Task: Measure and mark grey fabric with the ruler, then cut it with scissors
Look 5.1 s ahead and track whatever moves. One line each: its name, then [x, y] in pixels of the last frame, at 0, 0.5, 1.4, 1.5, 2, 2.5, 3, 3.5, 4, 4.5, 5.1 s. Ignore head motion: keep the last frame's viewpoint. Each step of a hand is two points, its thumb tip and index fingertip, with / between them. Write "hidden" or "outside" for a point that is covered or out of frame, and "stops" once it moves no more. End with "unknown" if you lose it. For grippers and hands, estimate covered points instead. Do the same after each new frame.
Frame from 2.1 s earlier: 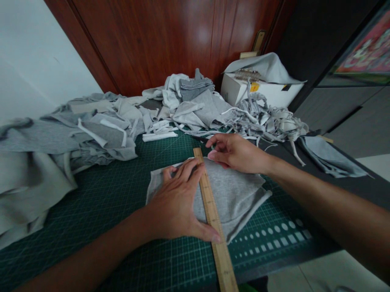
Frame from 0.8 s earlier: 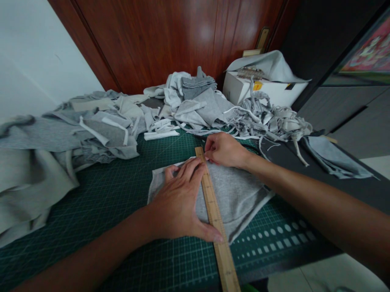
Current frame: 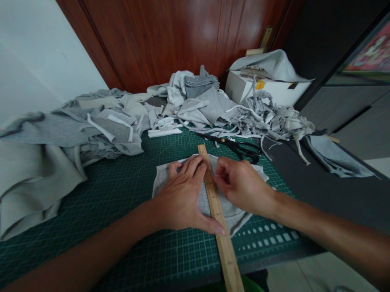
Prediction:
wooden ruler: [216, 212] [218, 216] [217, 216] [217, 215] [217, 213] [216, 211] [216, 211] [217, 212] [218, 216] [250, 203] [228, 229]
grey fabric piece with curled edges: [219, 194] [219, 194] [219, 194] [219, 194] [219, 194] [219, 194] [219, 194] [219, 194] [219, 194] [211, 190] [202, 205]
pink tailor's chalk: hidden hidden hidden hidden hidden [214, 171] [208, 146] [213, 141] [220, 136] stops
left hand: [225, 236]/[214, 167] [223, 227]/[214, 166] [224, 227]/[213, 165] [224, 228]/[213, 164] [225, 232]/[212, 164] [226, 239]/[214, 168] [226, 233]/[212, 164] [225, 233]/[213, 166] [223, 230]/[213, 168] [216, 202]/[208, 168] [194, 177]/[198, 167]
right hand: [219, 178]/[220, 180] [227, 210]/[229, 216] [233, 223]/[237, 227] [232, 221]/[235, 223] [228, 206]/[225, 210] [214, 170]/[212, 168] [210, 145]/[207, 142] [208, 145]/[219, 152] [206, 184]/[218, 192] [222, 171]/[225, 175] [215, 204]/[214, 209]

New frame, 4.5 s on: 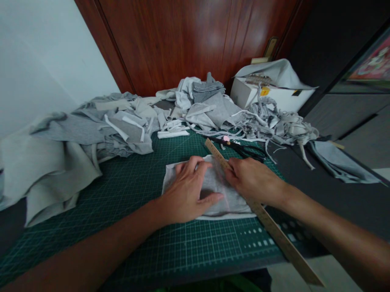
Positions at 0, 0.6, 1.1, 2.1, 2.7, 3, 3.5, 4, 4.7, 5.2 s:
wooden ruler: [255, 203] [234, 225] [263, 174] [223, 152] [234, 178] [193, 192] [221, 194] [214, 204] [200, 213] [201, 214]
grey fabric piece with curled edges: [218, 188] [209, 203] [217, 222] [184, 221] [193, 219] [196, 221] stops
left hand: [222, 200]/[215, 168] [201, 176]/[205, 167] [222, 222]/[225, 171] [209, 183]/[211, 188] [232, 217]/[226, 167] [230, 218]/[217, 176] [224, 203]/[218, 155] [213, 183]/[216, 155] [201, 188]/[208, 161] [201, 187]/[205, 157]
right hand: [228, 172]/[231, 176] [222, 201]/[221, 206] [227, 158]/[235, 159] [215, 157]/[220, 160] [216, 134]/[217, 150] [203, 145]/[207, 162] [206, 152]/[211, 164] [213, 172]/[208, 181] [217, 202]/[209, 162] [224, 208]/[201, 158]

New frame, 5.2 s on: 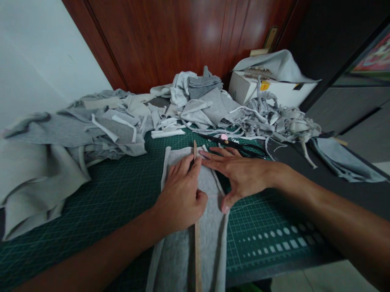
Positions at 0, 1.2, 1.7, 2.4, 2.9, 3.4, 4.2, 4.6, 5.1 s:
left hand: [197, 191]/[201, 158] [198, 191]/[202, 158] [202, 191]/[204, 159] [198, 189]/[203, 159] [198, 190]/[203, 159] [201, 192]/[207, 165] [201, 191]/[201, 160] stops
right hand: [221, 213]/[197, 159] [226, 211]/[209, 162] [205, 204]/[220, 183] [223, 203]/[203, 152] [221, 204]/[207, 166] [164, 283]/[185, 177] [206, 203]/[203, 158] [212, 206]/[206, 163] [210, 191]/[210, 163]

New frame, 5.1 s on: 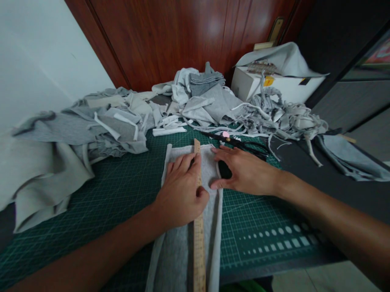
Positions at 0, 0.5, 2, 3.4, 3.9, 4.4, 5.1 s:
wooden ruler: [199, 220] [199, 219] [228, 208] [183, 210] [195, 211] [201, 213] [211, 211]
grey fabric piece with curled edges: [188, 229] [189, 227] [192, 215] stops
left hand: [200, 187]/[203, 158] [200, 188]/[203, 157] [219, 171]/[219, 149] [196, 166]/[208, 142] [204, 185]/[213, 164] [204, 203]/[215, 165] [214, 202]/[218, 162]
right hand: [211, 188]/[211, 161] [225, 197]/[209, 154] [225, 195]/[207, 154] [225, 197]/[213, 153] stops

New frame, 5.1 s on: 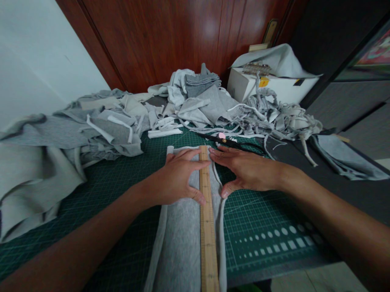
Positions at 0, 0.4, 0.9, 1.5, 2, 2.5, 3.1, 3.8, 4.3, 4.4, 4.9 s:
wooden ruler: [207, 215] [209, 214] [209, 214] [210, 214] [215, 214] [214, 215] [214, 214] [215, 213] [213, 210] stops
left hand: [210, 206]/[214, 164] [208, 204]/[212, 162] [205, 205]/[210, 162] [202, 211]/[209, 162] [213, 234]/[208, 157] [226, 243]/[218, 164] [226, 243]/[215, 169] [217, 219]/[222, 202] [213, 207]/[218, 191] [214, 207]/[218, 189] [212, 207]/[217, 187]

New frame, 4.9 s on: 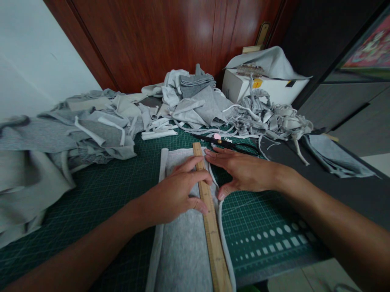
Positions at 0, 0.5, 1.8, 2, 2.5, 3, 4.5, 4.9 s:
left hand: [209, 209]/[213, 190] [207, 213]/[212, 181] [207, 209]/[208, 175] [207, 208]/[206, 175] [209, 208]/[208, 175] stops

